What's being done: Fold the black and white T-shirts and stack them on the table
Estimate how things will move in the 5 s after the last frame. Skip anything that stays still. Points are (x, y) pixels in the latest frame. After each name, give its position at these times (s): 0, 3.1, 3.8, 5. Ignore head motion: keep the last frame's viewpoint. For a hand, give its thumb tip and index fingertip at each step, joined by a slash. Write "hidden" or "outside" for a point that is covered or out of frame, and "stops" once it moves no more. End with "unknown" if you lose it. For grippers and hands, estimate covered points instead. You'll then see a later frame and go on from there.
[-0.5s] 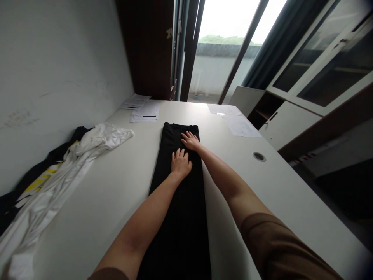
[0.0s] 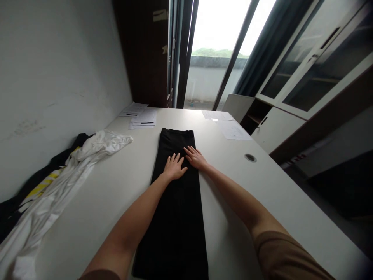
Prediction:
right hand: (186, 156)/(184, 149) (190, 163)/(188, 165) (189, 156)/(190, 157) (192, 157)/(191, 152)

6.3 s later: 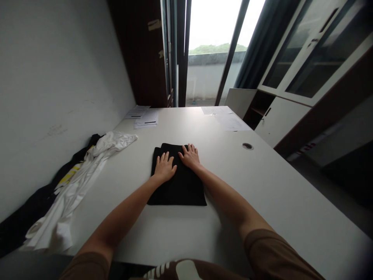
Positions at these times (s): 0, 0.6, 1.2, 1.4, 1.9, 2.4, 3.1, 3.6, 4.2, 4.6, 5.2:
left hand: (176, 166)/(173, 157) (167, 152)/(163, 147) (174, 169)/(174, 160) (181, 174)/(186, 167) (200, 209)/(210, 198) (173, 166)/(177, 161) (181, 190)/(187, 178) (187, 206)/(197, 192) (201, 224)/(209, 202) (202, 232)/(213, 213) (191, 210)/(198, 194)
right hand: (179, 153)/(183, 146) (182, 151)/(186, 146) (184, 152)/(187, 145) (185, 152)/(188, 145) (185, 151)/(187, 145) (176, 159)/(175, 151) (178, 157)/(178, 149) unknown

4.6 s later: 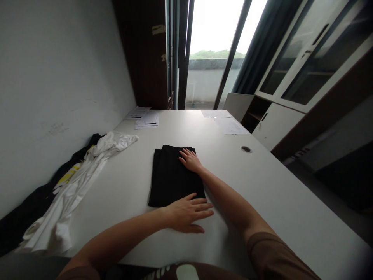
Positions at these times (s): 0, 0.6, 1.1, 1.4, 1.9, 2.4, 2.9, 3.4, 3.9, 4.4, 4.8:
black T-shirt: (176, 177) (177, 175) (176, 173) (177, 174) (179, 175) (177, 175) (182, 171) (235, 159) (243, 156) (247, 157) (249, 156)
left hand: (205, 233)/(215, 214) (193, 211)/(199, 195) (182, 201)/(189, 185) (183, 202)/(187, 185) (190, 205)/(196, 189) (193, 202)/(196, 187) (187, 193)/(193, 185) (180, 181)/(185, 179) (182, 183)/(186, 182) (181, 186)/(185, 183) (174, 183)/(177, 176)

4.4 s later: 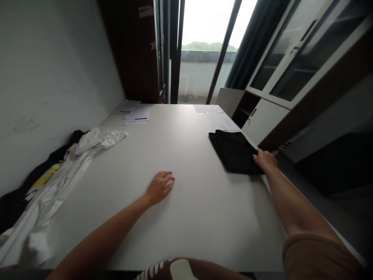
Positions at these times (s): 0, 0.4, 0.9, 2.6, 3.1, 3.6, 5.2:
white T-shirt: (65, 173) (65, 173) (67, 177) (148, 179) (158, 179) hidden (164, 200)
crumpled white garment: hidden hidden hidden (91, 164) (91, 164) (76, 166) (70, 172)
left hand: (171, 184)/(175, 181) (164, 182)/(168, 174) (100, 166)/(100, 161) (187, 165)/(186, 169) (155, 151)/(155, 147) (115, 150)/(116, 149) (172, 152)/(172, 150)
right hand: (253, 154)/(257, 150) (221, 156)/(227, 151) (221, 156)/(226, 150) (192, 155)/(189, 157) (194, 153)/(192, 152) unknown

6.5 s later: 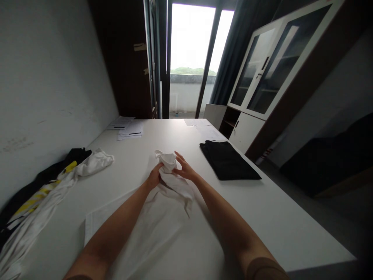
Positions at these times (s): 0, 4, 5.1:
white T-shirt: (159, 210) (156, 189) (150, 197)
left hand: (165, 163)/(169, 162) (152, 159)/(152, 156) (186, 175)/(184, 179)

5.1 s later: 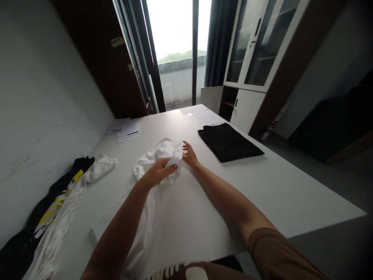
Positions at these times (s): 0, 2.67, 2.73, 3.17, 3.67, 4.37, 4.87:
white T-shirt: (153, 191) (99, 56) (91, 51) (121, 113) (159, 197) (166, 200) (166, 200)
right hand: (180, 154)/(182, 142) outside unknown

